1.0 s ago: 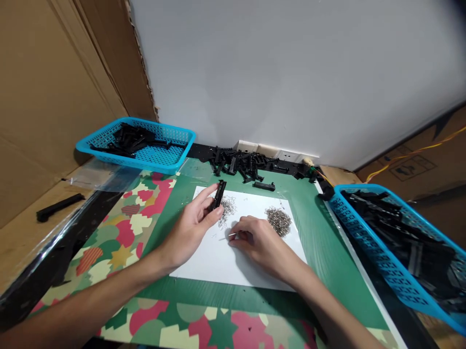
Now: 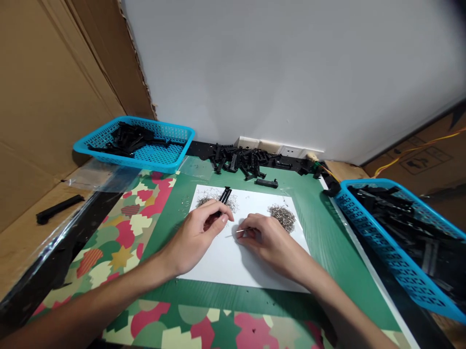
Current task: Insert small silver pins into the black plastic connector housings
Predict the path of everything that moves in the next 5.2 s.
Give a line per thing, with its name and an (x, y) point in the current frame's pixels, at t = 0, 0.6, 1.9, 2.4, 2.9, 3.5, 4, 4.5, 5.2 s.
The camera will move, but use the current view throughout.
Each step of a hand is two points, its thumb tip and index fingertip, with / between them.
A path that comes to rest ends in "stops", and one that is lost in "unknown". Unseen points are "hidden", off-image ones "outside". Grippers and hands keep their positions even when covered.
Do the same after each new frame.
black plastic connector housing: (222, 201) (229, 211) (231, 205) (236, 213) (238, 215) (237, 218) (242, 224) (239, 228) (234, 228)
thin silver metal rod tool: (234, 234) (247, 219) (254, 248) (247, 253) (246, 259) (244, 259) (248, 251) (251, 244) (250, 248)
left hand: (229, 214)/(233, 222) (240, 223)/(241, 233) (231, 225)/(243, 229) (227, 234)/(240, 213) (223, 236)/(238, 227) (220, 239)/(223, 242) (230, 239)/(228, 238) (233, 234)/(239, 226) (234, 232)/(240, 223)
right hand: (243, 236)/(239, 238) (240, 219)/(239, 224) (250, 231)/(245, 233) (247, 234)/(241, 236) (244, 236)/(236, 235) (243, 238)/(234, 239) (255, 232)/(241, 233) (253, 228)/(245, 232) (251, 233)/(241, 232)

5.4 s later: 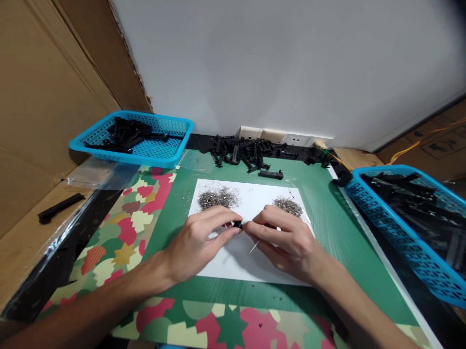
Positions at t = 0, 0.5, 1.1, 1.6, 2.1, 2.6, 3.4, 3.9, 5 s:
black plastic connector housing: (238, 225) (241, 230) (244, 229) (241, 231) (241, 234) (241, 235) (256, 231) (249, 233) (251, 227)
thin silver metal rod tool: (255, 246) (254, 237) (264, 207) (253, 212) (251, 215) (249, 219) (266, 221) (262, 229) (269, 212)
left hand: (236, 229)/(245, 222) (239, 234)/(244, 227) (238, 235)/(242, 234) (238, 236)/(242, 236) (236, 236)/(240, 239) (236, 236)/(236, 243) (238, 236)/(248, 231) stops
right hand: (255, 231)/(243, 231) (260, 234)/(246, 234) (253, 214)/(256, 219) (242, 220)/(245, 229) (242, 221)/(244, 233) (242, 225)/(246, 237) (273, 221)/(260, 224) (260, 231)/(253, 237) (273, 210)/(272, 214)

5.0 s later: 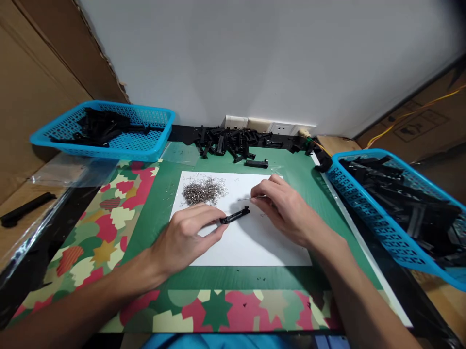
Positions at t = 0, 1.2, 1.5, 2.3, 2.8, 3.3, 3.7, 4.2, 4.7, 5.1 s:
black plastic connector housing: (234, 215) (225, 220) (235, 214) (452, 177) hidden hidden hidden hidden hidden hidden
black plastic connector housing: (256, 164) (256, 164) (256, 164) (256, 164) (256, 164) (258, 161) (220, 186) (193, 174) (196, 181) (201, 186)
thin silver metal rod tool: (251, 199) (235, 203) (245, 196) outside hidden hidden hidden (211, 208) (209, 218) (246, 188)
left hand: (222, 223)/(228, 218) (222, 225)/(226, 220) (223, 223)/(228, 214) (220, 220)/(229, 221) (212, 213)/(221, 212) (199, 191)/(208, 189) (217, 209)/(218, 184) (181, 180)/(188, 185) (179, 172)/(191, 184) (198, 185)/(198, 184)
right hand: (255, 197)/(254, 201) (228, 209)/(234, 213) (251, 195)/(242, 196) outside (271, 161)/(269, 158) (264, 164)/(263, 163) (215, 195)/(219, 197) (209, 211)/(208, 214) (215, 218)/(209, 223) (242, 190)/(241, 188)

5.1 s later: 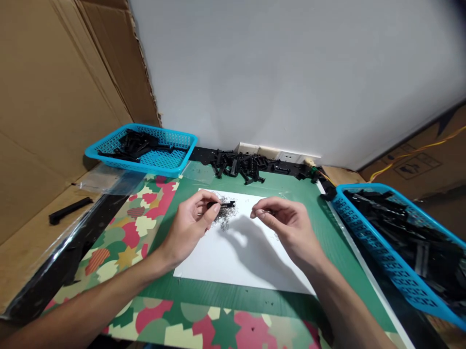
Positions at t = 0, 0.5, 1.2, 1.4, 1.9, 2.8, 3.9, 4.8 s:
black plastic connector housing: (221, 205) (232, 244) (234, 246) (235, 246) (236, 247) (236, 245) (233, 242) (242, 243)
thin silver metal rod tool: (261, 210) (248, 218) (240, 223) (240, 221) (239, 222) (235, 231) (245, 226) (249, 224)
left hand: (220, 203)/(218, 202) (230, 215)/(231, 222) (228, 217)/(225, 226) (229, 218)/(226, 227) (231, 220)/(224, 228) (230, 217)/(225, 226) (232, 215)/(228, 223) (236, 221)/(234, 221)
right hand: (257, 212)/(255, 210) (240, 224)/(243, 225) (232, 228)/(230, 228) (232, 227)/(232, 226) (234, 224)/(231, 228) (238, 230)/(227, 229) (238, 227)/(234, 224) (240, 225)/(237, 227)

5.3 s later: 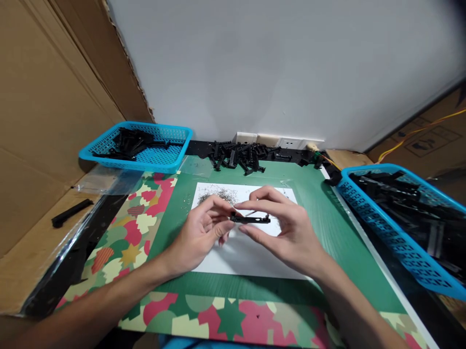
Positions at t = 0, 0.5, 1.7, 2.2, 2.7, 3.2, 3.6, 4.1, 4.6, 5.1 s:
black plastic connector housing: (250, 219) (246, 217) (246, 226) (246, 226) (242, 227) (241, 229) (241, 228) (252, 223) (272, 253) (455, 224)
thin silver metal rod tool: (250, 213) (259, 222) (253, 217) (251, 203) (245, 213) (246, 215) (248, 215) (269, 224) (291, 275) hidden
left hand: (235, 221)/(230, 212) (235, 220)/(238, 211) (233, 231)/(239, 230) (234, 232)/(238, 228) (235, 233)/(238, 229) (235, 233)/(239, 231) (235, 233)/(236, 234) (234, 230)/(242, 222) (246, 252)/(261, 248) (238, 242)/(253, 242)
right hand: (244, 226)/(237, 207) (253, 217)/(248, 223) (267, 212)/(252, 217) (266, 202)/(261, 206) (242, 210)/(251, 211) (243, 214)/(249, 217) (243, 218)/(245, 220) (266, 229)/(267, 222) (297, 256)/(283, 261) (450, 217)/(453, 219)

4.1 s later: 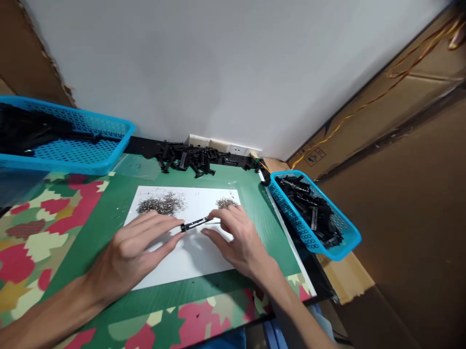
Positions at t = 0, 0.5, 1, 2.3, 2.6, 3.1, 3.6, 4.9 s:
black plastic connector housing: (195, 224) (211, 249) (320, 209) hidden hidden hidden hidden hidden
black plastic connector housing: hidden hidden hidden (199, 184) (180, 206) (160, 190) (164, 195) (176, 211)
thin silver metal rod tool: (211, 223) (224, 265) hidden hidden hidden (177, 231) (192, 220) (194, 229)
left hand: (175, 235)/(184, 225) (186, 255)/(200, 247) (180, 245)/(195, 243) (172, 219)/(174, 197) (170, 211)/(180, 211) (143, 192)/(159, 205) (154, 197)/(162, 195) (175, 222)/(182, 226)
right hand: (208, 228)/(210, 222) (230, 248)/(219, 255) (318, 205)/(320, 205) (211, 175)/(210, 175) (192, 196)/(192, 197) (177, 223)/(175, 223) (194, 219)/(181, 225) (187, 226)/(183, 227)

